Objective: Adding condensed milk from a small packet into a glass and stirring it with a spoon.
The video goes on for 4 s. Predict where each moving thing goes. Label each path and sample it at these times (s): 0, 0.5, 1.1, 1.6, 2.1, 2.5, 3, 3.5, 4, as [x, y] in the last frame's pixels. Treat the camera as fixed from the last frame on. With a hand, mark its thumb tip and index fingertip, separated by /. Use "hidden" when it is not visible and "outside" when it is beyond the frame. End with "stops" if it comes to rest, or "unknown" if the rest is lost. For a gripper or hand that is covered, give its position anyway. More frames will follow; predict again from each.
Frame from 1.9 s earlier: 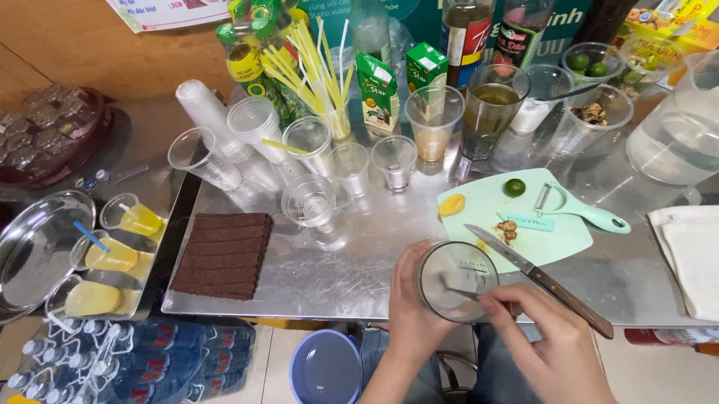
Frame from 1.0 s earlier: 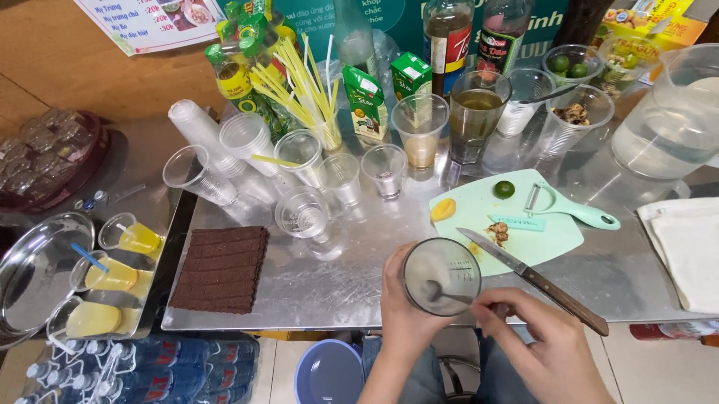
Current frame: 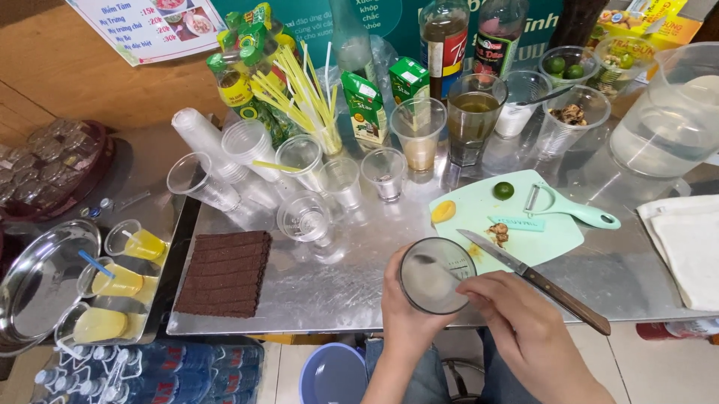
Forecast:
long metal spoon: [452, 273] [448, 280] [455, 269] [452, 275] [453, 287] [462, 277] [462, 275] [459, 280] [459, 285]
right hand: [480, 302]/[462, 291] [485, 297]/[466, 285] [490, 300]/[471, 288] [489, 301]/[468, 289] [491, 300]/[471, 290] [492, 300]/[474, 289] [495, 297]/[476, 285] [497, 295]/[476, 283] [500, 291]/[483, 285]

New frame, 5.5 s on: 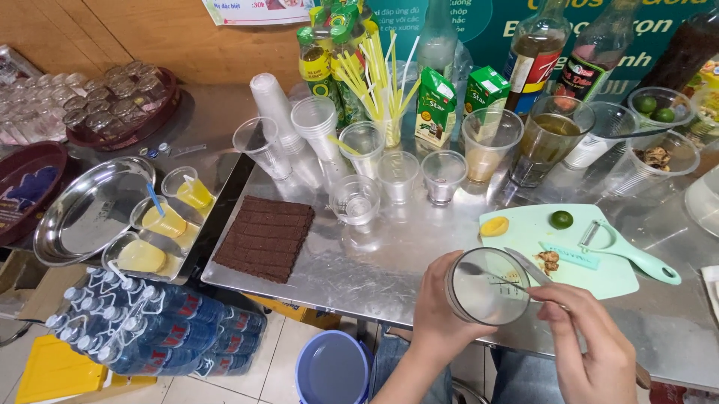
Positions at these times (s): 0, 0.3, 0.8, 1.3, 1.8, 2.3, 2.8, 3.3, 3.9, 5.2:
clear measuring glass: [488, 287] [486, 285] [471, 271] [454, 258] stops
long metal spoon: [506, 282] [508, 289] [502, 276] [450, 279] stops
empty clear plastic cup: [262, 147] [262, 147] [262, 147] [262, 147] [262, 147] [262, 147] [245, 135] [239, 151] [238, 164] [373, 237]
left hand: [498, 326]/[456, 257] [497, 324]/[458, 255] [495, 304]/[445, 243] [491, 292]/[421, 236] [438, 311]/[395, 246] [264, 161]/[250, 144] [258, 161]/[250, 165] [248, 180]/[239, 179] [240, 181]/[219, 190] [394, 267]/[352, 230]
right hand: [552, 306]/[531, 298] [545, 305]/[523, 300] [544, 304]/[544, 266] [559, 326]/[559, 315] [557, 325]/[557, 313] [560, 315]/[562, 313] [558, 315]/[561, 312] [557, 314]/[561, 311] [559, 311]/[560, 311] [441, 294]/[493, 215]

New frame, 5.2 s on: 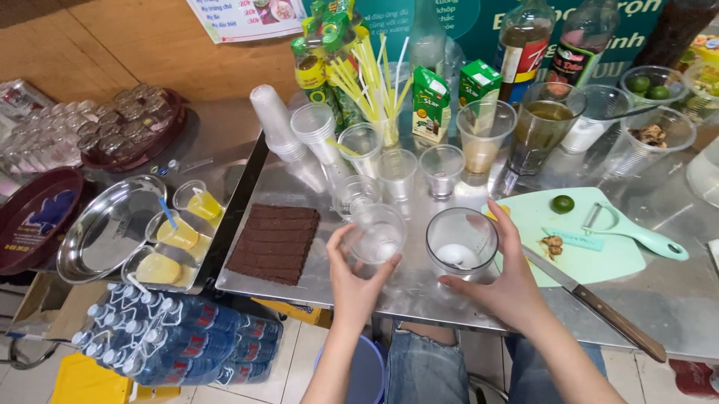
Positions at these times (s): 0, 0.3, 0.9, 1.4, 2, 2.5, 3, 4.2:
empty clear plastic cup: [375, 233] [351, 226] [263, 179] [267, 165] stops
green condensed milk carton: [430, 105] [430, 105] [430, 105] [430, 105] [430, 105] [430, 112] [464, 75] [433, 188]
left hand: [396, 260]/[353, 227] [379, 245]/[326, 220] [280, 179]/[232, 177] [284, 163]/[245, 161] [421, 109]/[419, 98] [418, 105]/[436, 103] [468, 82]/[468, 60] [415, 194]/[408, 170]
right hand: [443, 283]/[489, 202] [441, 289]/[486, 200] [471, 295]/[510, 213] [527, 300]/[571, 227] [520, 313]/[540, 282] [513, 315]/[534, 292] [519, 309]/[536, 293] [457, 239]/[442, 203]

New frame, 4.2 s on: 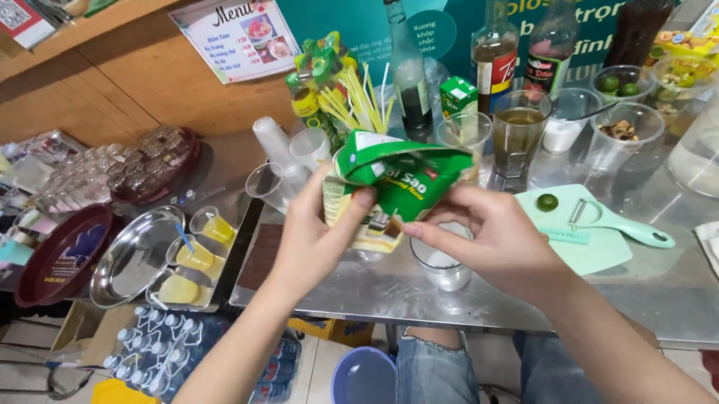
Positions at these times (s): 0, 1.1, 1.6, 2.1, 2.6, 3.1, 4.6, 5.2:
long metal spoon: hidden [456, 259] [459, 247] [459, 247] [459, 247] [460, 239] [539, 247] [543, 245]
green condensed milk carton: [388, 189] [408, 204] [412, 211] [418, 199] [393, 193] [386, 197] [396, 195] [388, 196]
left hand: [371, 194]/[368, 176] [394, 204]/[393, 177] [401, 210]/[405, 185] [415, 200]/[401, 133] [383, 200]/[365, 179] [379, 196]/[353, 182] [381, 193]/[368, 167] [386, 206]/[369, 168]
right hand: [413, 231]/[404, 202] [467, 257]/[461, 249] [441, 242]/[441, 188] [432, 231]/[434, 193] [470, 224]/[480, 173] [477, 245]/[457, 243] [608, 257]/[583, 258] [603, 257]/[578, 260]

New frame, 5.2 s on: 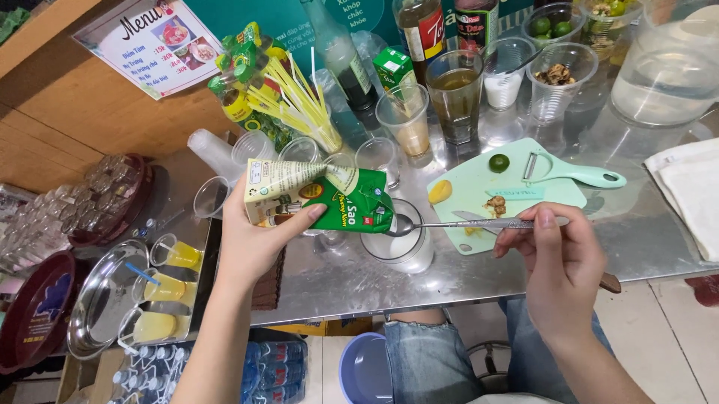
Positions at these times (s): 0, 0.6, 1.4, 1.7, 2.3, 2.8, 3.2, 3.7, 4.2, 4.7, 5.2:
green condensed milk carton: [320, 196] [322, 196] [322, 194] [325, 197] [327, 198] [330, 200] [331, 199] [321, 194] [335, 200] stops
left hand: [318, 208]/[294, 170] [318, 205]/[293, 169] [320, 202]/[295, 170] [322, 206]/[301, 174] [324, 207]/[302, 176] [327, 208]/[305, 176] [327, 207]/[306, 175] [318, 201]/[293, 172] [329, 209]/[307, 179] [331, 209]/[308, 188] [332, 206]/[302, 185]
right hand: [547, 217]/[525, 223] [545, 221]/[523, 226] [547, 224]/[525, 226] [544, 224]/[522, 226] [540, 225]/[519, 226] [540, 226]/[517, 229] [539, 226]/[516, 229] [534, 226]/[512, 229] stops

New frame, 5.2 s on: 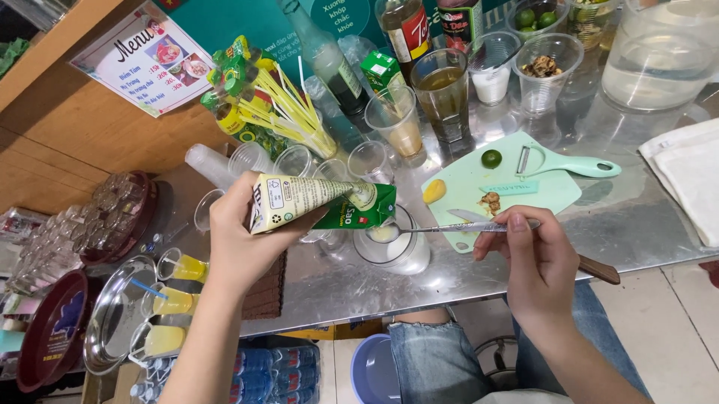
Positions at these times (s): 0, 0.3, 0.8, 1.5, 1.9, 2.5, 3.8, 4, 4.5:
long metal spoon: [454, 228] [455, 228] [451, 229] [451, 228] [451, 226] [432, 250] [390, 202] [390, 198] [387, 204]
right hand: [517, 221]/[497, 226] [516, 221]/[496, 226] [510, 223]/[491, 225] [506, 224]/[488, 225] [509, 217]/[490, 222] [479, 284]/[462, 280] [398, 200]/[392, 205] [399, 199]/[391, 200] [398, 199]/[397, 210]

